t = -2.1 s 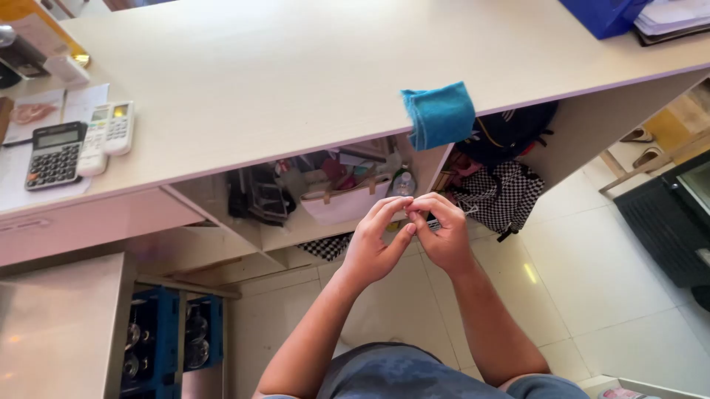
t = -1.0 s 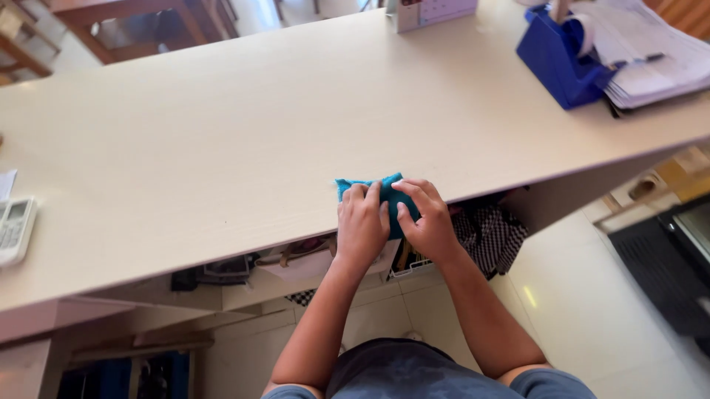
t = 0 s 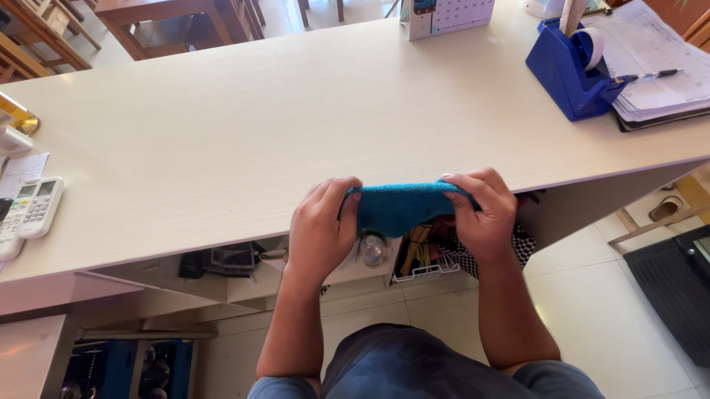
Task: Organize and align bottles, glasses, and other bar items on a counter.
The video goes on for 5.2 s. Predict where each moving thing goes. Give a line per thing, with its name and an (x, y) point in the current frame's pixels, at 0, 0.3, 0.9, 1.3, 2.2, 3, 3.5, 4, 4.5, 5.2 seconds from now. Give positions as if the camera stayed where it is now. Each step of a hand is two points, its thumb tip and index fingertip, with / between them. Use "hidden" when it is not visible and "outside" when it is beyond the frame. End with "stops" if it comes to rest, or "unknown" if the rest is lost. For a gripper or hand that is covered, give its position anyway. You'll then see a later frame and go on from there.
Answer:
teal cleaning cloth: (402, 206) (399, 206) (379, 186) (405, 178) (364, 181) (512, 155) (479, 163) (340, 193) (335, 192) (490, 159)
left hand: (354, 194)/(357, 184) (333, 187)/(338, 183) (378, 200)/(377, 177) (414, 192)/(411, 169) (357, 196)/(344, 171) (508, 172)/(485, 143) (476, 178)/(456, 151) (345, 208)/(327, 181) (339, 205)/(324, 179) (487, 173)/(469, 145)
right hand: (444, 185)/(446, 175) (431, 179)/(451, 167) (384, 198)/(383, 174) (426, 186)/(418, 164) (367, 195)/(373, 169) (509, 164)/(513, 142) (476, 172)/(481, 147) (349, 199)/(355, 173) (345, 199)/(350, 174) (490, 166)/(495, 142)

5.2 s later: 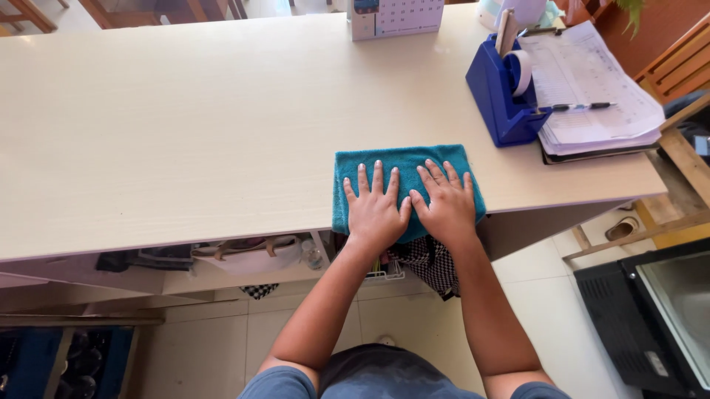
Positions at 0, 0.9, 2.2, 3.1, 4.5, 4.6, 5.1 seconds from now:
teal cleaning cloth: (406, 188) (272, 202) (378, 189) (253, 201) (43, 219) (42, 217) (67, 200)
left hand: (407, 200)/(393, 169) (267, 218)/(256, 186) (379, 198)/(366, 168) (247, 216)/(238, 183) (31, 235)/(27, 200) (29, 232)/(25, 196) (52, 193)/(46, 158)
right hand: (412, 193)/(421, 167) (276, 211)/(289, 183) (383, 193)/(386, 167) (256, 207)/(267, 177) (48, 225)/(62, 195) (47, 222)/(61, 192) (64, 187)/(78, 159)

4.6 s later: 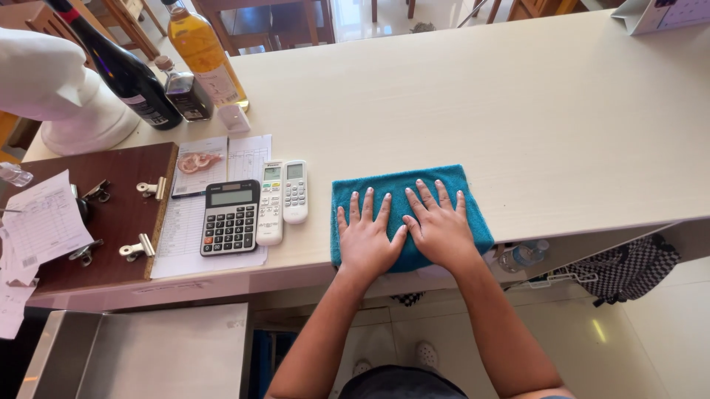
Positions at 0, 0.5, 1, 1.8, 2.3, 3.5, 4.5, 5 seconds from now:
teal cleaning cloth: (404, 215) (398, 199) (394, 192) (400, 217) (430, 224) (482, 195) (495, 210) (539, 219)
left hand: (405, 228)/(388, 195) (395, 192)/(377, 160) (393, 179)/(375, 149) (402, 234)/(383, 198) (433, 242)/(417, 207) (487, 175)/(467, 146) (498, 221)/(478, 189) (535, 234)/(518, 205)
right hand: (406, 220)/(410, 191) (396, 187)/(399, 161) (395, 172)/(399, 148) (404, 225)/(409, 196) (438, 233)/(444, 204) (488, 171)/(489, 145) (503, 217)/(506, 185) (550, 233)/(547, 201)

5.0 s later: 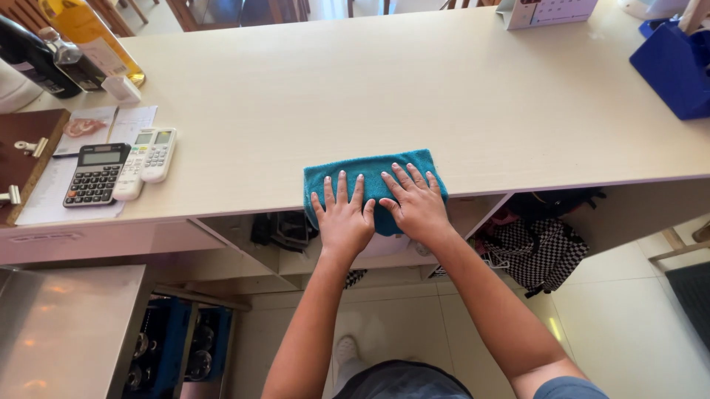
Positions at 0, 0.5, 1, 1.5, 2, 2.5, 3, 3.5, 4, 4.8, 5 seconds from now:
teal cleaning cloth: (375, 190) (413, 179) (452, 160) (453, 154) (465, 166) (492, 181) (528, 174) (548, 159) (543, 150) (442, 167) (413, 174)
left hand: (370, 202)/(359, 176) (414, 189)/(400, 163) (456, 154)/(440, 129) (459, 140)/(442, 115) (468, 162)/(450, 137) (497, 198)/(486, 168) (522, 180)/(517, 158) (545, 144)/(535, 121) (552, 135)/(534, 110) (442, 165)/(428, 137) (408, 165)/(393, 139)
right hand: (381, 202)/(384, 174) (422, 187)/(424, 162) (462, 152)/(462, 130) (463, 138)/(465, 116) (473, 162)/(476, 135) (502, 200)/(505, 170) (543, 177)/(548, 152) (558, 144)/(563, 119) (549, 138)/(561, 109) (447, 164)/(463, 134) (416, 164)/(427, 134)

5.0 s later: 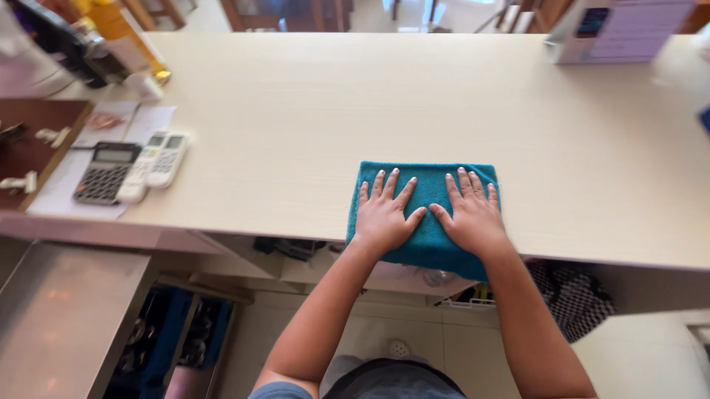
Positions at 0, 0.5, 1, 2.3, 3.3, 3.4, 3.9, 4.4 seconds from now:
teal cleaning cloth: (427, 216) (346, 205) (285, 198) (188, 217) outside outside outside outside
left hand: (423, 208)/(411, 176) (337, 199)/(330, 166) (275, 190)/(273, 158) (74, 248)/(74, 244) outside outside unknown
right hand: (432, 205)/(450, 173) (353, 195)/(376, 165) (294, 188)/(317, 161) (245, 156)/(245, 152) outside outside outside outside

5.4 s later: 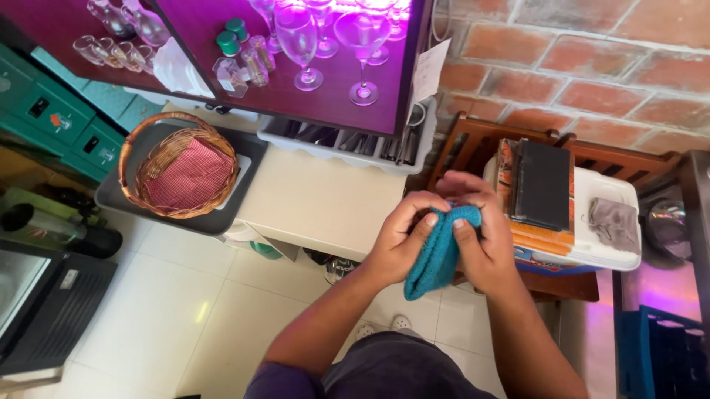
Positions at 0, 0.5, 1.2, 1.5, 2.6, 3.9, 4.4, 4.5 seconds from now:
teal cleaning cloth: (439, 248) (459, 186) (431, 168) (418, 173) (286, 172) (307, 184) (285, 158) (285, 158)
left hand: (438, 223)/(442, 212) (436, 207)/(414, 165) (435, 199)/(430, 147) (416, 185)/(405, 142) (268, 170)/(271, 154) (293, 187)/(297, 168) (291, 172)/(288, 131) (292, 172)/(291, 129)
right hand: (456, 219)/(457, 207) (486, 168)/(506, 159) (454, 184)/(463, 130) (433, 190)/(439, 143) (313, 184)/(313, 168) (321, 197)/(330, 182) (323, 165)/(335, 144) (323, 164)/(334, 142)

